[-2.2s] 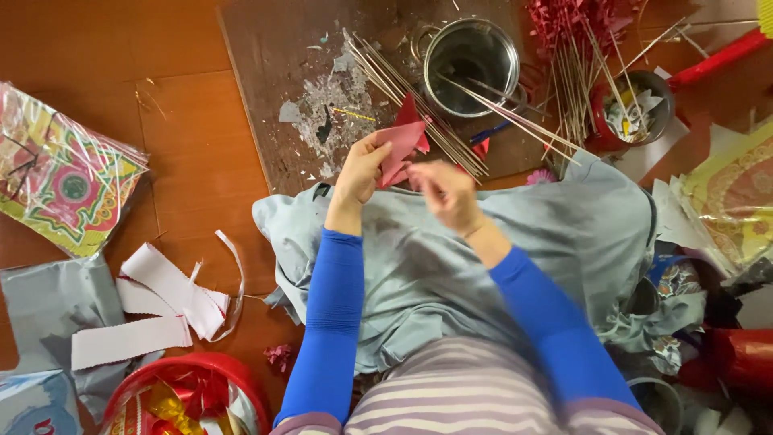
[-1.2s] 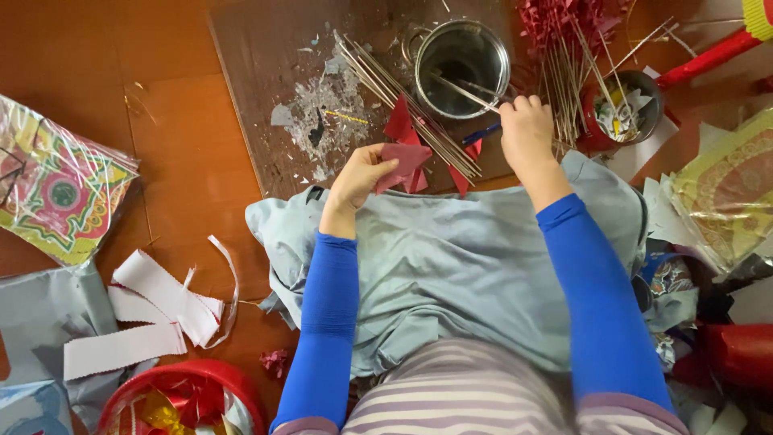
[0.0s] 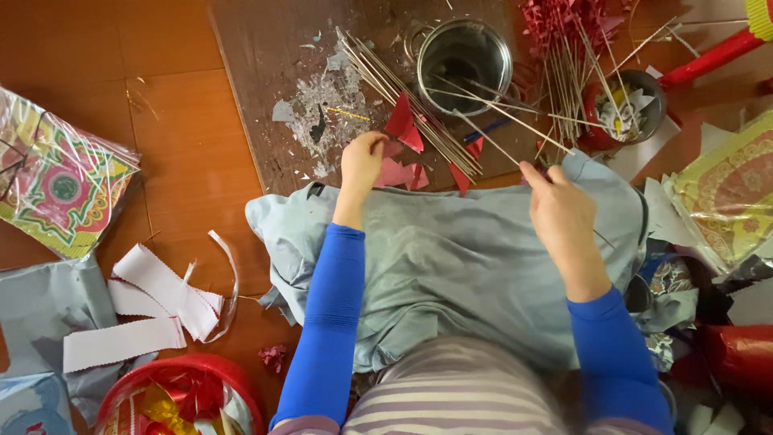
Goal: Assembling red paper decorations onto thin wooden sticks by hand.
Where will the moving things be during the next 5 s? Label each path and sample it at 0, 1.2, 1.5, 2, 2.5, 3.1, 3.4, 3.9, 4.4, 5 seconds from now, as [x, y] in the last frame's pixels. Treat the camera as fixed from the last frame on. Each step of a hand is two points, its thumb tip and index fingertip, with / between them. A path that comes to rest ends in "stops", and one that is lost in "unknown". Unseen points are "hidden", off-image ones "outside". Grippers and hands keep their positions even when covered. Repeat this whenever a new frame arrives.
red paper triangle: [389, 147] [394, 131] [405, 140] [410, 153] [411, 156] [400, 150] [394, 146] [403, 158] [417, 167] [407, 175]
thin wooden stick: [519, 166] [530, 173] [517, 168] [483, 174] [484, 176] [483, 171] [488, 175] [476, 182] [487, 191] [501, 194]
left hand: [382, 142]/[385, 136] [391, 137]/[395, 126] [401, 147]/[409, 132] [406, 157]/[415, 150] [408, 158]/[417, 153] [393, 152]/[405, 145] [387, 150]/[397, 142] [397, 152]/[415, 150] [411, 164]/[425, 162] [405, 145]/[416, 164]
right hand: [536, 189]/[521, 166] [545, 200]/[538, 178] [539, 190]/[532, 172] [498, 186]/[489, 172] [487, 184]/[483, 166] [488, 174]/[486, 166] [492, 167]/[490, 159] [469, 182]/[467, 158] [440, 185]/[434, 174] [442, 183]/[435, 174]

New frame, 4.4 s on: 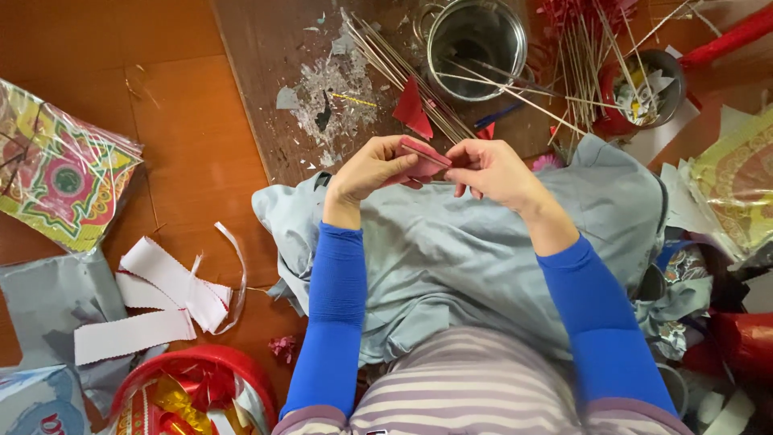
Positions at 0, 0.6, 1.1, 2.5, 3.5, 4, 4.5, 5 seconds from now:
red paper triangle: [423, 158] [412, 167] [420, 175] [408, 162] [393, 121] [395, 118] hidden hidden
thin wooden stick: [495, 182] [509, 186] [511, 185] [473, 173] [491, 174] [503, 159] [664, 11] [612, 63]
left hand: [417, 156]/[431, 153] [410, 136]/[422, 155] [425, 161]/[429, 150] [411, 160]/[413, 150] [387, 140]/[387, 122] [370, 137]/[371, 111] [322, 108]/[330, 99] [346, 123]/[349, 116]
right hand: [446, 177]/[440, 166] [449, 175]/[441, 166] [453, 178]/[442, 163] [426, 164]/[424, 183] [502, 172]/[490, 181] [572, 170]/[570, 163] [630, 125]/[637, 117] [618, 118]/[620, 97]

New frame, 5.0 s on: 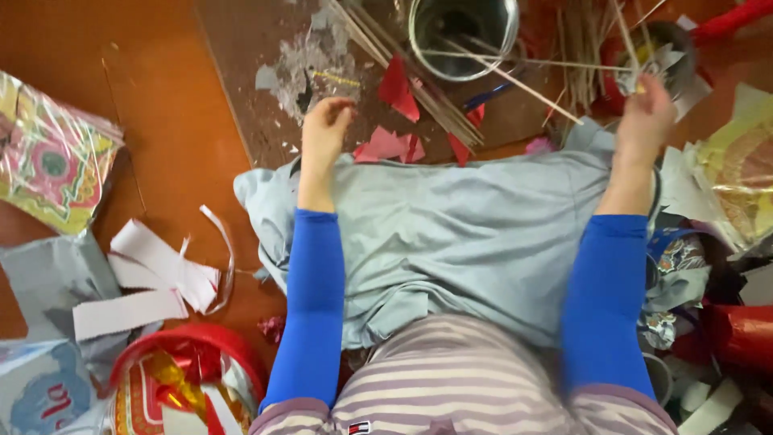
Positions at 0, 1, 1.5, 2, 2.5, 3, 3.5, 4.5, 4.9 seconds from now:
red paper triangle: [383, 145] [417, 152] [418, 156] [404, 127] [392, 124] [396, 112] [384, 108] [381, 130] [402, 145]
thin wooden stick: [531, 62] [531, 62] [531, 62] [505, 60] [492, 55] [509, 139] [494, 109] [467, 141] [491, 159]
left hand: [345, 109]/[348, 102] [407, 142]/[407, 135] [419, 149]/[427, 147] [394, 124]/[401, 122] [385, 123]/[401, 114] [391, 115]/[406, 99] [381, 110]/[398, 99] [376, 127]/[393, 107] [397, 151]/[415, 132]
right hand: [631, 102]/[634, 80] [470, 156]/[472, 132] [434, 152]/[434, 148] [485, 61]/[485, 57] [480, 55]/[482, 50] [477, 136]/[466, 120] [495, 126]/[483, 96] [468, 144]/[466, 138] [458, 150]/[455, 143]

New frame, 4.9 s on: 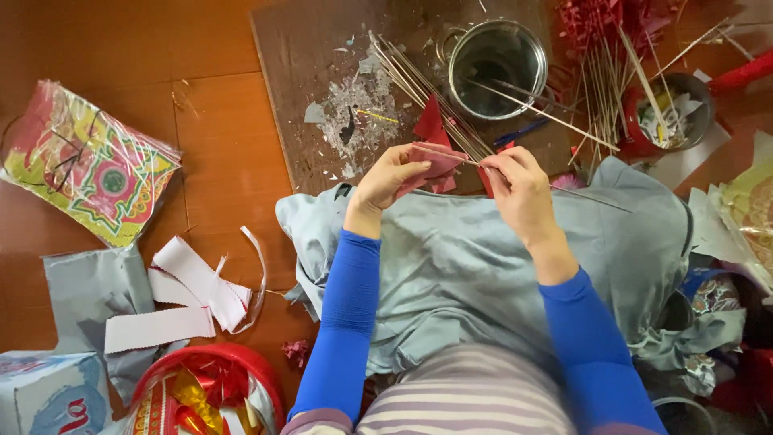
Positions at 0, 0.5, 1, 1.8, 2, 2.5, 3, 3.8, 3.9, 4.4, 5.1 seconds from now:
red paper triangle: [435, 162] [422, 159] [425, 162] [428, 160] [427, 164] [425, 179] [434, 179] [428, 172] [425, 168] hidden hidden
thin wooden stick: [519, 176] [531, 176] [514, 171] [512, 172] [510, 180] [539, 188] [531, 175] [537, 168] [524, 158] [641, 86] hidden
left hand: [430, 167]/[448, 151] [420, 158]/[438, 142] [423, 163]/[442, 147] [425, 162]/[441, 148] [423, 158]/[440, 152] [428, 163]/[432, 159] [437, 168]/[438, 158] [422, 160]/[421, 149] [416, 154]/[417, 143] [390, 132]/[392, 121] [392, 182]/[396, 181]
right hand: [488, 167]/[485, 161] [514, 174]/[511, 166] [483, 163]/[478, 156] [479, 166]/[479, 159] [471, 176]/[466, 150] [471, 175]/[457, 166] [452, 173]/[446, 161] [465, 168]/[464, 163] [498, 162]/[499, 156] [665, 118]/[659, 112] [459, 162]/[463, 162]

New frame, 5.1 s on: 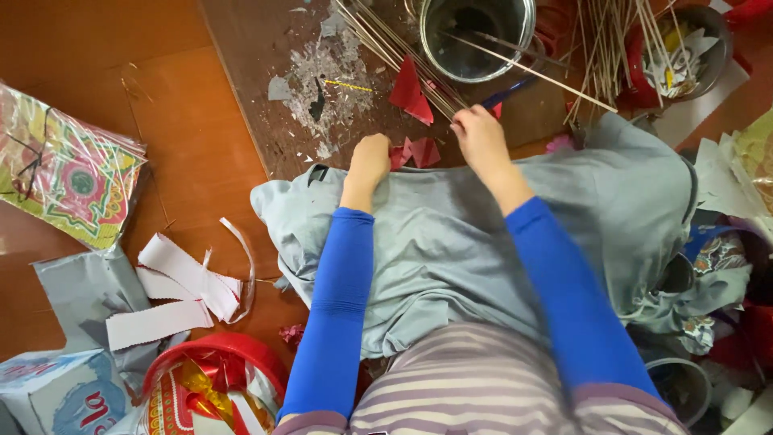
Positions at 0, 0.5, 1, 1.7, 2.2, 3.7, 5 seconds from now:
red paper triangle: [397, 156] [397, 153] [418, 147] [442, 130] [435, 126] [384, 88] [371, 82]
thin wooden stick: [534, 73] [534, 73] [534, 73] [534, 73] [534, 73] [546, 68] [572, 149]
left hand: [382, 152]/[386, 151] [380, 141]/[378, 133] [416, 151]/[421, 134] [422, 144]/[425, 117] [419, 117]/[431, 131] [369, 95]/[371, 89] [363, 91]/[373, 88]
right hand: [449, 127]/[453, 126] [449, 128]/[448, 125] [424, 145]/[435, 132] [460, 123]/[457, 115] [452, 128]/[453, 121] [503, 44]/[503, 39] [549, 131]/[548, 109]

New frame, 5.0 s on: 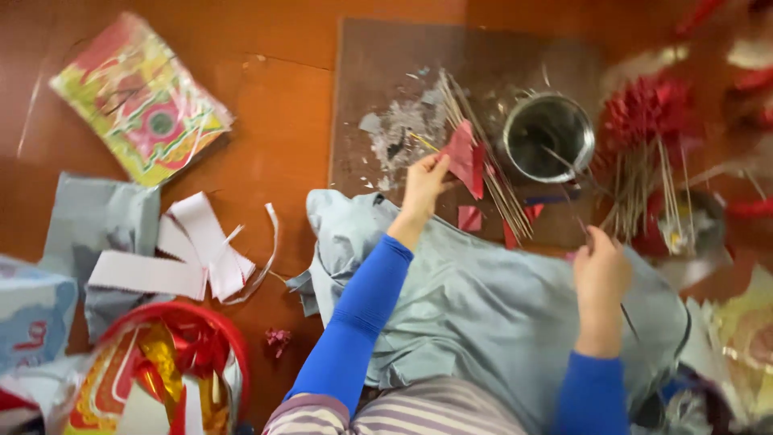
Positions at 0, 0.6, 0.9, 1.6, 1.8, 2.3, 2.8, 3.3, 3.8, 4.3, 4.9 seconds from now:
red paper triangle: [460, 152] [461, 145] [466, 146] [475, 155] [474, 156] [476, 154] [479, 154] [480, 154] [480, 161] [485, 157] [487, 158]
thin wooden stick: [600, 266] [531, 220] [520, 217] [520, 216] [517, 214] [516, 209] [516, 215] [517, 220] [521, 221] stops
left hand: [446, 157]/[454, 158] [445, 152]/[453, 152] [450, 156]/[460, 154] [468, 175]/[478, 168] [468, 174]/[475, 159] [462, 173]/[474, 160] [463, 174]/[478, 160] [467, 173]/[480, 162] [464, 182]/[479, 165] [470, 166]/[482, 155] [470, 169]/[474, 166]
right hand: [587, 244]/[591, 227] [531, 220]/[528, 209] [517, 210]/[513, 202] [509, 207]/[504, 197] [507, 208]/[504, 197] [512, 208]/[507, 196] [510, 208]/[507, 200] [511, 208]/[508, 197] [512, 212]/[509, 197] [510, 212]/[508, 199] [484, 195]/[485, 185]

